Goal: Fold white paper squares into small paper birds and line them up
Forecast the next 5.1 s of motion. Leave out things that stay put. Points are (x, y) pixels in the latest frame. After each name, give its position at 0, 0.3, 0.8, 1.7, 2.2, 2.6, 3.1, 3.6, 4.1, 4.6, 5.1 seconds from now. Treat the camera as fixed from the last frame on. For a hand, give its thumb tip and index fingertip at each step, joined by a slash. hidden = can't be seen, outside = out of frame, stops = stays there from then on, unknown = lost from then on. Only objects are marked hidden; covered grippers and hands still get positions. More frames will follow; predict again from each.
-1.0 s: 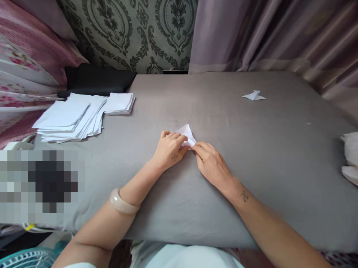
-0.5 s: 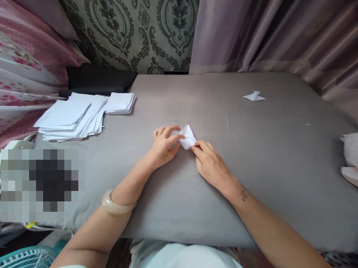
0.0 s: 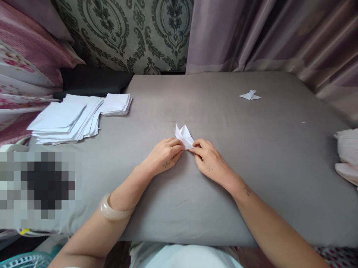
left hand: (183, 150)/(186, 152) (183, 152)/(185, 153) (188, 157)/(189, 154) (189, 152)/(187, 150) (180, 148)/(184, 151) (186, 145)/(184, 148) (187, 143)/(184, 145) (173, 142)/(179, 139) (179, 145)/(177, 144) (182, 147)/(185, 146) (179, 143)/(186, 134)
right hand: (198, 153)/(186, 152) (206, 153)/(194, 154) (212, 153)/(200, 156) (193, 147)/(193, 147) (199, 146)/(196, 148) (197, 145)/(197, 147) (200, 145)/(196, 145) (197, 150)/(188, 148) (197, 151)/(187, 145) stops

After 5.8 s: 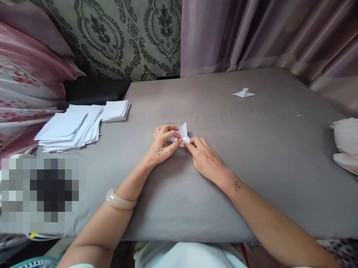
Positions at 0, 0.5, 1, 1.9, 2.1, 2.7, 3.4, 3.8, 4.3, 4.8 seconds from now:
left hand: (181, 140)/(181, 141) (174, 143)/(173, 144) (181, 149)/(184, 145) (184, 155)/(189, 148) (185, 155)/(190, 149) (172, 143)/(175, 139) (172, 135)/(174, 137) (174, 136)/(172, 130) (178, 140)/(180, 135) (179, 141)/(182, 138)
right hand: (196, 151)/(184, 147) (194, 150)/(185, 144) (196, 152)/(185, 148) (206, 150)/(199, 153) (202, 143)/(198, 144) (195, 140)/(191, 137) (200, 132)/(202, 128) (188, 141)/(188, 136) (191, 138)/(191, 132) (188, 141)/(185, 137)

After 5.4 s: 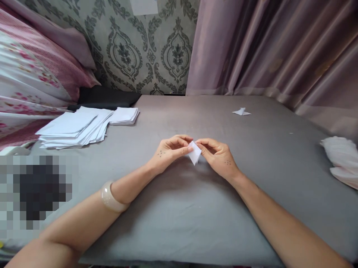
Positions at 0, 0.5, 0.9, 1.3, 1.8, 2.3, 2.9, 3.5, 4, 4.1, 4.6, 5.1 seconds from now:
partly folded white paper: (194, 153) (193, 150) (195, 153) (191, 142) (193, 148) (188, 152) (194, 145) (193, 145) (190, 146) stops
left hand: (193, 149)/(189, 150) (191, 145)/(186, 146) (196, 153)/(195, 145) (194, 147)/(187, 145) (195, 148)/(193, 146) (191, 143)/(188, 147) (191, 143)/(190, 150) (192, 148)/(190, 151) (185, 145)/(185, 146) (182, 147)/(186, 147) (186, 144)/(187, 147) (185, 142)/(184, 146)
right hand: (197, 146)/(194, 146) (195, 148)/(198, 149) (195, 148)/(199, 141) (194, 145)/(195, 142) (194, 148)/(192, 149) (189, 154)/(189, 158) (194, 149)/(195, 152) (195, 147)/(194, 149) (197, 145)/(192, 146) (199, 147)/(191, 146) (194, 145)/(192, 147) (193, 141)/(194, 145)

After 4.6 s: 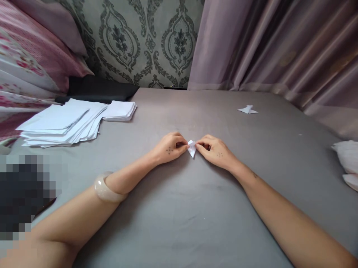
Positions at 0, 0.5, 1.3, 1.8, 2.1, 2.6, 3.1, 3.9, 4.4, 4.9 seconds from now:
partly folded white paper: (192, 148) (192, 146) (191, 146) (192, 146) (192, 146) (192, 146) (191, 146) (198, 145) (194, 136) (192, 149)
left hand: (188, 146)/(188, 148) (187, 143)/(186, 146) (187, 144)/(188, 141) (186, 148)/(193, 149) (185, 149)/(192, 149) (182, 149)/(189, 151) (188, 144)/(185, 146) (197, 138)/(193, 134) (195, 140)/(193, 141) (186, 146)/(187, 148)
right hand: (197, 146)/(194, 148) (196, 142)/(196, 146) (196, 143)/(196, 144) (200, 149)/(190, 147) (201, 150)/(190, 147) (203, 150)/(193, 148) (206, 150)/(194, 148) (200, 141)/(200, 142) (198, 142)/(202, 140) (203, 147)/(194, 142)

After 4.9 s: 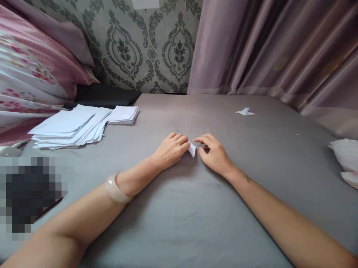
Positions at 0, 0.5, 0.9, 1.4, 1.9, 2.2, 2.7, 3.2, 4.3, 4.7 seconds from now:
partly folded white paper: (191, 149) (189, 149) (189, 149) (189, 149) (189, 149) (189, 150) (189, 150) (189, 149) (194, 135) (197, 139)
left hand: (186, 146)/(187, 148) (186, 151)/(187, 152) (185, 147)/(183, 151) (184, 147)/(182, 150) (185, 147)/(188, 147) (185, 147)/(188, 150) (185, 147)/(189, 148) (186, 147)/(190, 147) (191, 142)/(191, 142) (196, 146)/(192, 132)
right hand: (202, 147)/(194, 142) (197, 152)/(191, 150) (194, 145)/(193, 150) (192, 145)/(194, 148) (193, 145)/(191, 145) (194, 147)/(189, 146) (202, 153)/(190, 150) (203, 154)/(191, 152) (197, 143)/(197, 141) (201, 139)/(198, 139)

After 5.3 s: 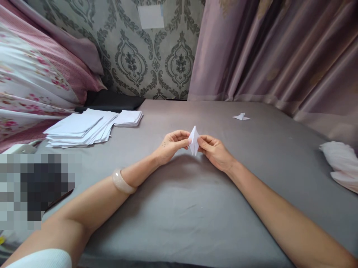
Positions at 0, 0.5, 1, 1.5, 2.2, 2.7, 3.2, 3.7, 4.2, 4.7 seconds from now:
left hand: (193, 141)/(192, 138) (194, 141)/(191, 142) (194, 141)/(191, 135) (193, 139)/(191, 138) (191, 138)/(188, 140) (193, 138)/(193, 139) (196, 142)/(195, 141) (198, 145)/(198, 145) (198, 147)/(195, 148) (199, 148)/(198, 148)
right hand: (199, 139)/(195, 141) (195, 140)/(193, 140) (193, 142)/(191, 138) (193, 142)/(192, 144) (187, 149)/(187, 155) (189, 151)/(187, 153) (195, 141)/(197, 142) (196, 142)/(199, 141) (194, 144)/(195, 139) (199, 137)/(199, 142)

